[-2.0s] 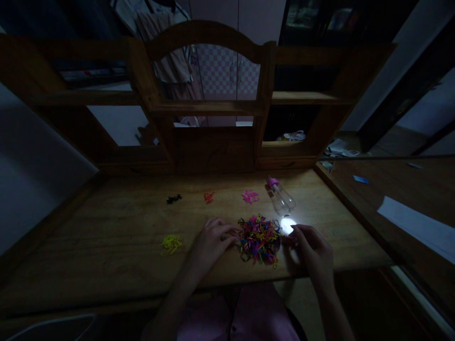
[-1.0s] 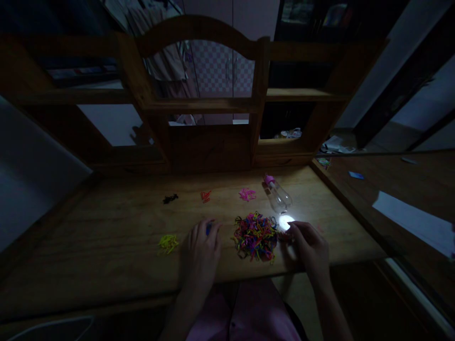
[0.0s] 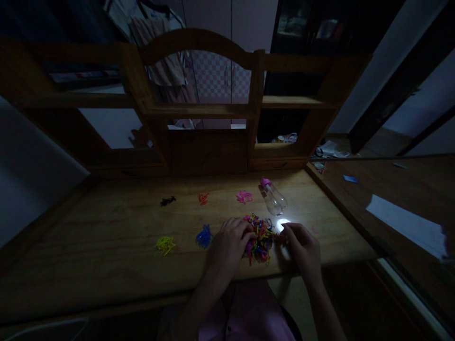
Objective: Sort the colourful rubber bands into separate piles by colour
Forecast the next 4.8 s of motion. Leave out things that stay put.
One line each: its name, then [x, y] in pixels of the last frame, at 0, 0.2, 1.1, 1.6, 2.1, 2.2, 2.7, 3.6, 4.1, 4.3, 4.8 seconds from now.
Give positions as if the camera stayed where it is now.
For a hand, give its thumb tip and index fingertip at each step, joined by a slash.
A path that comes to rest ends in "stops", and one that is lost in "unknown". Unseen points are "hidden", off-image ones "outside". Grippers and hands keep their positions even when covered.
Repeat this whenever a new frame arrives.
left hand: [254, 235]/[253, 235] [252, 232]/[253, 233] [247, 230]/[250, 231] [246, 227]/[248, 226] [251, 227]/[248, 230] [254, 232]/[253, 234] [245, 236]/[257, 233] [196, 256]/[205, 249] [208, 251]/[212, 252] [218, 250]/[223, 252] [226, 251]/[230, 251]
right hand: [287, 227]/[284, 228] [287, 227]/[284, 228] [286, 228]/[284, 229] [288, 231]/[284, 230] [289, 232]/[283, 233] [288, 232]/[282, 233] [287, 232]/[282, 234] [258, 236]/[255, 234] [261, 232]/[259, 233] [264, 233]/[262, 234] [268, 233]/[266, 233]

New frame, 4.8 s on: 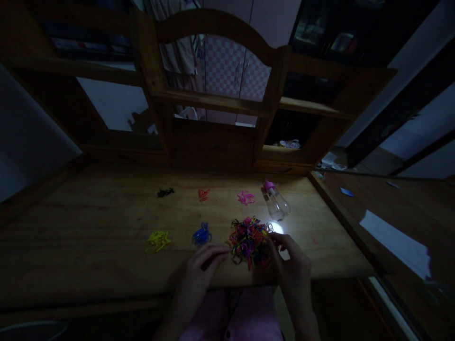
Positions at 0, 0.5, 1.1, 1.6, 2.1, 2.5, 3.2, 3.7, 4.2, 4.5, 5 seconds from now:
small bunch of yellow rubber bands: hidden hidden hidden [260, 244] [240, 252] [159, 238] hidden hidden hidden hidden hidden
left hand: [226, 254]/[230, 255] [226, 253]/[229, 254] [246, 249]/[259, 235] [251, 246]/[255, 238] [242, 253]/[243, 246] [148, 246]/[159, 242] [148, 253]/[167, 236] [228, 262]/[239, 260] [228, 260]/[238, 258] stops
right hand: [272, 240]/[270, 239] [274, 242]/[271, 237] [268, 241]/[266, 240] [267, 252]/[265, 246] [250, 266]/[236, 255] [266, 258]/[259, 245] [276, 259]/[272, 257] [265, 256]/[262, 256] [274, 241]/[271, 242] [278, 241]/[277, 239] [274, 230]/[261, 226]

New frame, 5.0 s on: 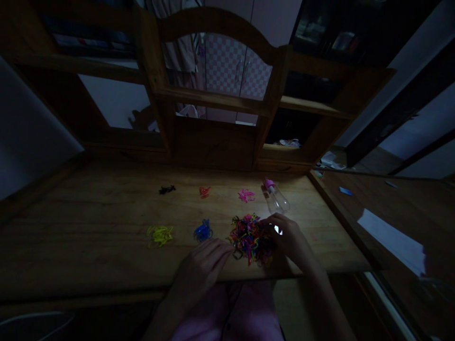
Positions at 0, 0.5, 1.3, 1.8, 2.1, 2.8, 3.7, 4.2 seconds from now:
orange rubber band: hidden hidden hidden hidden hidden [164, 224] [204, 189] hidden
blue rubber band: hidden hidden hidden [251, 237] [248, 237] [224, 229] hidden hidden
left hand: [226, 255]/[235, 251] [226, 255]/[235, 251] [227, 249]/[233, 246] [248, 244]/[251, 245] [247, 244]/[250, 243] [157, 229]/[158, 224] [204, 190]/[205, 191] [243, 217]/[245, 216]
right hand: [273, 227]/[261, 223] [268, 226]/[267, 225] [274, 221]/[272, 219] [256, 236]/[254, 233] [251, 237]/[250, 235] [226, 229]/[224, 226] [243, 232]/[239, 223] [294, 231]/[290, 228]

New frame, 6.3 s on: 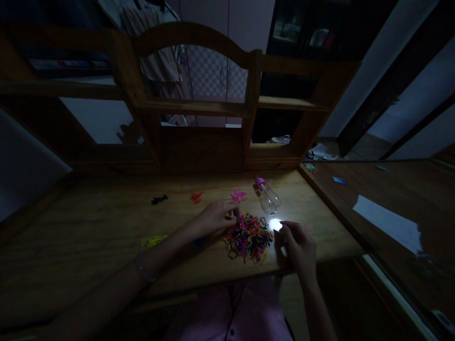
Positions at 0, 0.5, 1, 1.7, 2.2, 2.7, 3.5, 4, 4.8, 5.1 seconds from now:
small bunch of blue rubber bands: hidden [232, 232] [231, 238] [231, 246] [225, 240] [190, 234] hidden hidden hidden hidden
left hand: [235, 219]/[238, 218] [229, 232]/[236, 232] [220, 259]/[218, 258] [233, 243]/[241, 234] [204, 219]/[213, 210] [188, 226]/[190, 217] [215, 242]/[229, 242] [249, 248]/[251, 237] [229, 243]/[232, 237] [229, 243]/[232, 237]
right hand: [286, 228]/[282, 225] [273, 238]/[269, 234] [256, 240]/[250, 237] [254, 244]/[249, 238] [268, 241]/[264, 243] [276, 237]/[273, 239] [255, 249]/[250, 247] [257, 244]/[255, 243] [255, 252]/[247, 251] [253, 251]/[246, 250]

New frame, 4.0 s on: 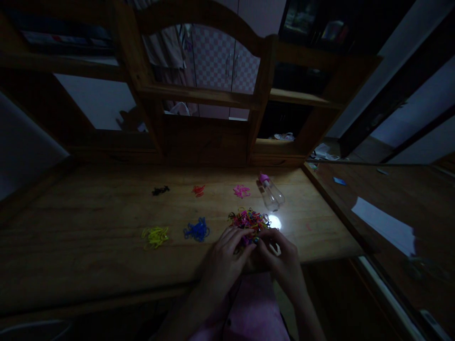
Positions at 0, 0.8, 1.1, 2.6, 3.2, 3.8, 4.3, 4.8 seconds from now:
blue rubber band: hidden hidden hidden [257, 239] [202, 228] hidden hidden hidden
left hand: [253, 244]/[255, 233] [232, 238]/[236, 233] [232, 238]/[235, 233] [248, 239]/[250, 240] [229, 258]/[232, 253] [235, 243]/[237, 240] [224, 238]/[228, 235] [223, 234]/[223, 234]
right hand: [261, 241]/[259, 240] [258, 248]/[249, 247] [255, 247]/[248, 246] [261, 239]/[260, 240] [206, 224]/[208, 219] [282, 221]/[278, 219] [271, 227]/[267, 226] [256, 233]/[250, 221]

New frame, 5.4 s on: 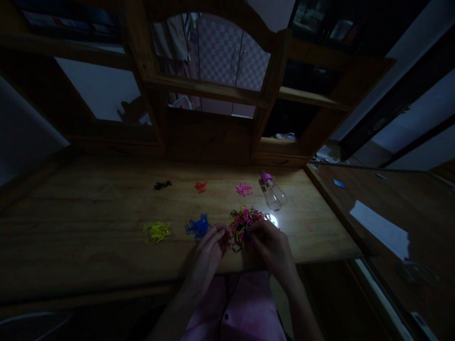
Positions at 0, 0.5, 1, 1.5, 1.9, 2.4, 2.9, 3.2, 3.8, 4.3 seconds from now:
small bunch of pink rubber bands: [225, 240] [223, 242] [222, 235] [241, 234] [233, 190] hidden hidden hidden hidden hidden
left hand: [225, 232]/[227, 231] [223, 229]/[231, 228] [216, 223]/[231, 217] [227, 211]/[238, 203] [231, 182]/[239, 183] [240, 174]/[248, 176] [245, 217]/[244, 215] [250, 214]/[246, 214] [265, 237]/[268, 239] [265, 233]/[263, 233]
right hand: [253, 233]/[250, 232] [258, 224]/[259, 220] [258, 224]/[256, 219] [252, 238]/[249, 235] [286, 230]/[282, 228] [289, 227]/[285, 226] stops

